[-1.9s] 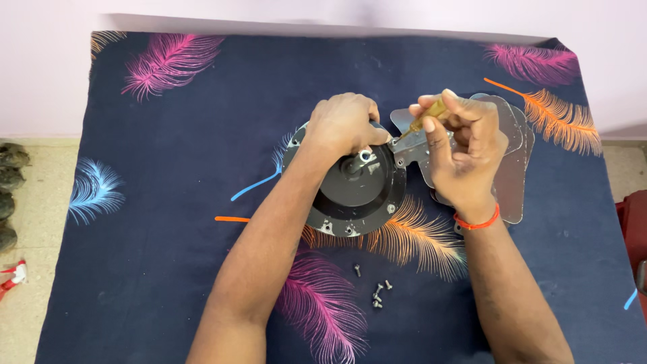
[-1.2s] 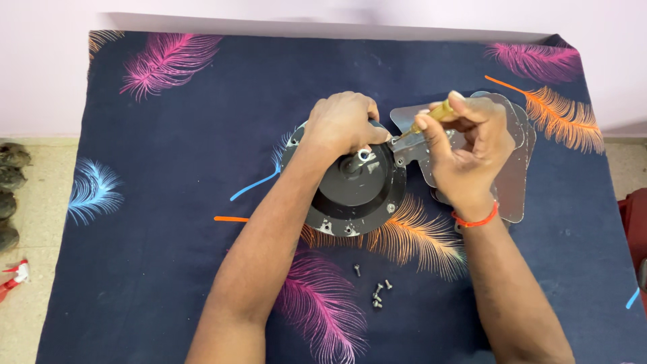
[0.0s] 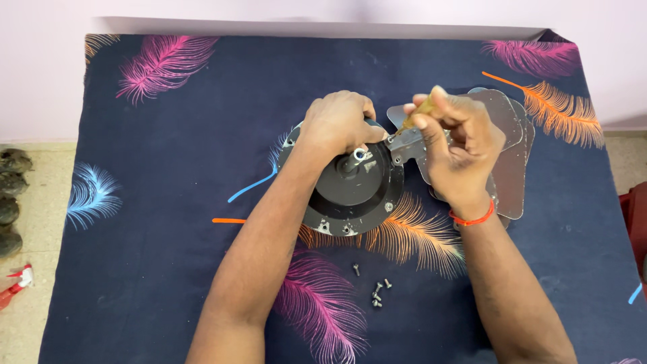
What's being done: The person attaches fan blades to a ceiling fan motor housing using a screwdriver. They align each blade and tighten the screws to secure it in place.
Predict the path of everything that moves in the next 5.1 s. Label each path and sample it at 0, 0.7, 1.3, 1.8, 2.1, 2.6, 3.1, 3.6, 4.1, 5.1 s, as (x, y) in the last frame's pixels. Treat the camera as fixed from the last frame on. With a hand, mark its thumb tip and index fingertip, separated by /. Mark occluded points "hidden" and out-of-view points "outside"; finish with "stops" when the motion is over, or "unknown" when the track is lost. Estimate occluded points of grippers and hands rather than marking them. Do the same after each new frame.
yellow-handled screwdriver: (419, 113) (424, 118) (420, 112) (430, 115) (429, 116) (430, 116) (432, 115) (435, 116) stops
left hand: (382, 139)/(368, 119) (379, 139)/(367, 120) (381, 139)/(367, 120) (378, 134)/(368, 119) (384, 115)/(367, 106) (364, 141)/(348, 108) (365, 142)/(348, 109) (366, 142)/(348, 110) (366, 143)/(348, 109) (350, 148)/(346, 120)
right hand: (414, 119)/(435, 95) (409, 116)/(434, 93) (415, 120)/(436, 97) (414, 112)/(446, 91) (418, 117)/(445, 90) (412, 113)/(452, 86) (418, 118)/(457, 83) (423, 120)/(463, 82) (421, 121)/(461, 81) (415, 116)/(465, 93)

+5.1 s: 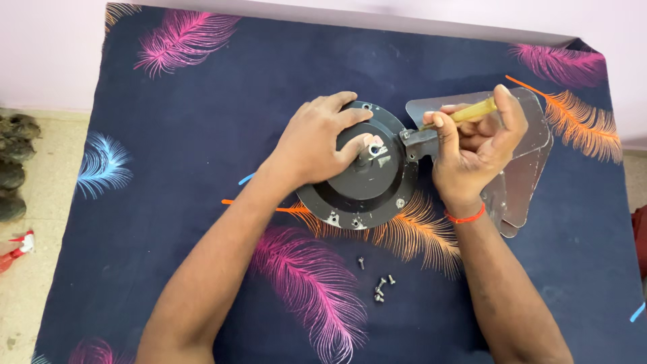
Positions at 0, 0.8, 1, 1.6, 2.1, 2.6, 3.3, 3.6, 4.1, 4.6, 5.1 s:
yellow-handled screwdriver: (463, 115) (468, 105) (463, 103) (465, 96) (464, 99) (455, 98) (458, 104) (456, 100) (465, 101) (463, 98) (455, 81)
right hand: (439, 114)/(495, 94) (448, 101)/(504, 76) (441, 102)/(501, 73) (437, 100)/(495, 64) (453, 99)/(498, 67) (444, 104)/(485, 71) (440, 105)/(493, 78) (445, 102)/(492, 73) (453, 96)/(499, 77) (457, 101)/(502, 69) (440, 79)/(479, 49)

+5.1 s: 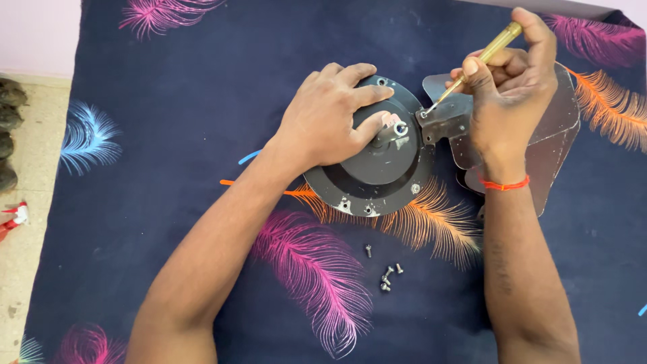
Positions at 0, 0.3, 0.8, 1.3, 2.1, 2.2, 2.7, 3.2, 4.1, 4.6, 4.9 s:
yellow-handled screwdriver: (483, 58) (494, 82) (484, 76) (481, 72) (479, 65) (482, 66) (488, 80) (470, 84) (458, 161) (458, 160) (456, 165)
metal fan blade: (499, 109) (499, 109) (499, 109) (499, 109) (499, 109) (499, 109) (499, 109) (499, 109) (515, 130) (509, 127) (512, 134)
small silver screw: (424, 114) (423, 114) (421, 117) (423, 118) (423, 119) (422, 119) (422, 121) (417, 121) (428, 132) stops
left hand: (383, 120)/(386, 92) (386, 120)/(386, 92) (382, 122)/(384, 93) (383, 122)/(386, 94) (385, 122)/(386, 94) (385, 122)/(387, 96) (388, 124)/(385, 98) (384, 123)/(383, 97) (382, 127)/(390, 100) stops
right hand: (468, 55)/(514, 22) (480, 71)/(532, 50) (464, 79)/(523, 44) (459, 76)/(519, 32) (469, 67)/(512, 30) (471, 66)/(517, 28) (470, 78)/(525, 53) (452, 88)/(500, 54) (443, 161)/(429, 131) (448, 162)/(429, 133) (447, 166)/(429, 137)

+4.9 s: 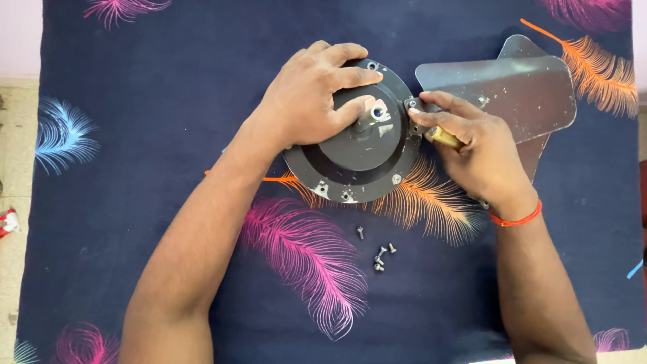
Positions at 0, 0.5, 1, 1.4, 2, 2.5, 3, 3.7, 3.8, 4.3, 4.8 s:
yellow-handled screwdriver: (444, 138) (404, 224) (438, 190) (454, 142) (444, 147) (445, 144) (456, 134) (479, 120) (482, 119) (477, 116) (469, 120)
small silver screw: (360, 233) (360, 233) (392, 176) (421, 123) (417, 130) stops
right hand: (435, 140)/(414, 110) (394, 229)/(384, 215) (412, 192)/(415, 181) (430, 129)/(431, 117) (436, 135)/(419, 119) (418, 134)/(420, 119) (413, 143)/(437, 108) (485, 120)/(533, 111) (485, 119)/(534, 112) (475, 117)/(522, 112) (457, 123)/(511, 104)

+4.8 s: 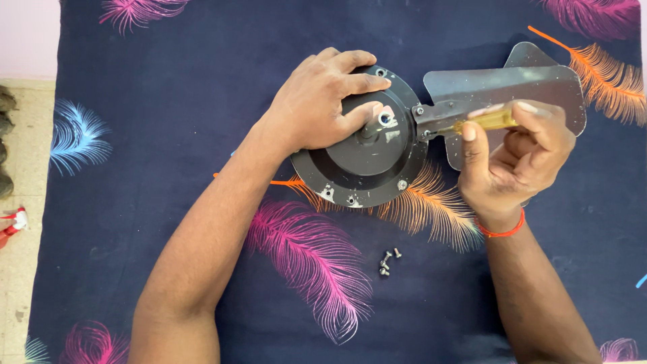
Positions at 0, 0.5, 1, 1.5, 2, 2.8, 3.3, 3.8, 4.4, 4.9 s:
yellow-handled screwdriver: (479, 122) (480, 119) (480, 124) (485, 119) (481, 121) (476, 132) (480, 120) (476, 131) (473, 118) (461, 130)
right hand: (468, 125)/(522, 107) (478, 126)/(519, 111) (473, 128)/(521, 113) (486, 127)/(526, 109) (469, 127)/(515, 110) (456, 128)/(508, 118) (482, 127)/(514, 107) (456, 130)/(512, 111) (476, 132)/(505, 114) (448, 134)/(484, 122)

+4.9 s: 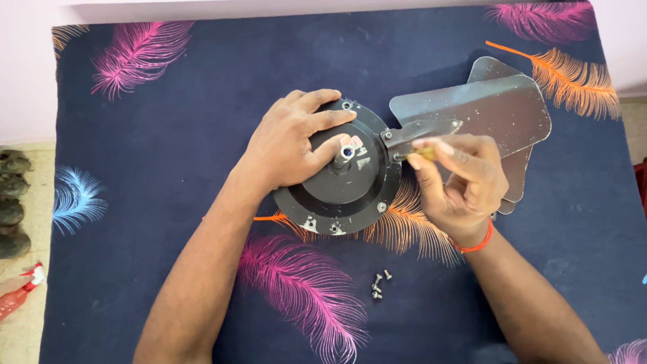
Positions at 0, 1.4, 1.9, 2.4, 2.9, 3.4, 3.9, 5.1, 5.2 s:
yellow-handled screwdriver: (423, 153) (426, 143) (424, 140) (425, 139) (437, 133) (483, 121) (459, 131) (432, 125) (451, 119)
small silver screw: (396, 157) (395, 157) (396, 156) (396, 155) (395, 155) (396, 146) (396, 146) (389, 145) (391, 143)
right hand: (413, 156)/(440, 144) (416, 150)/(442, 123) (421, 146)/(444, 120) (421, 151)/(444, 122) (432, 143)/(461, 114) (460, 125)/(508, 97) (447, 131)/(481, 107) (410, 124)/(456, 105) (433, 119)/(480, 96)

